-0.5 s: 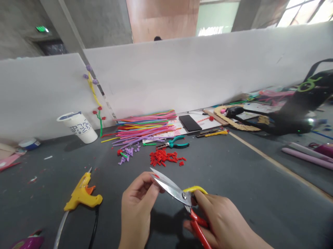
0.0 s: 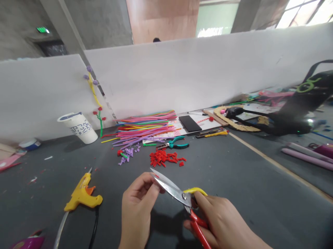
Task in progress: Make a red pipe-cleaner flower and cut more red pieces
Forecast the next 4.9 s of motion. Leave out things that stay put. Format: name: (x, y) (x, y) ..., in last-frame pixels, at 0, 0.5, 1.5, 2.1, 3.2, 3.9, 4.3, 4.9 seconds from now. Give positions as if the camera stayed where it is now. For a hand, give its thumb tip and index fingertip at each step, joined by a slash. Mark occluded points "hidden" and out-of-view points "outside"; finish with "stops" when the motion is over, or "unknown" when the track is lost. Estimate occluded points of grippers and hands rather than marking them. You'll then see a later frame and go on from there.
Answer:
red-handled scissors: (186, 200) (187, 200) (184, 179) (189, 175) (189, 201) (189, 201) (196, 185) (185, 176)
small red pipe-cleaner piece: (156, 178) (156, 178) hidden (185, 198) (160, 178) (159, 179) (170, 184) (187, 202)
left hand: (158, 182)/(160, 183) (159, 182)/(161, 185) (182, 203)/(187, 209) (191, 201)/(188, 203) (164, 182)/(164, 181) (164, 183)/(165, 185) (173, 187)/(172, 189) (191, 207)/(187, 210)
right hand: (184, 219)/(195, 216) (184, 218)/(196, 217) (190, 200)/(195, 201) (184, 188)/(186, 193) (185, 225)/(198, 217) (186, 220)/(200, 220) (191, 200)/(204, 207) (185, 197)/(186, 196)

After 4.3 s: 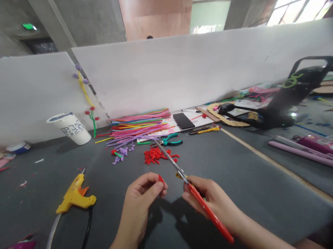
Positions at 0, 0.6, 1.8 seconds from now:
red-handled scissors: (186, 180) (176, 172) (182, 169)
small red pipe-cleaner piece: (161, 180) (177, 197) (176, 188)
left hand: (163, 183)/(162, 185) (180, 201)/(177, 203) (181, 192)/(180, 195)
right hand: (181, 195)/(193, 200) (175, 191)/(176, 191) (176, 185)/(179, 186)

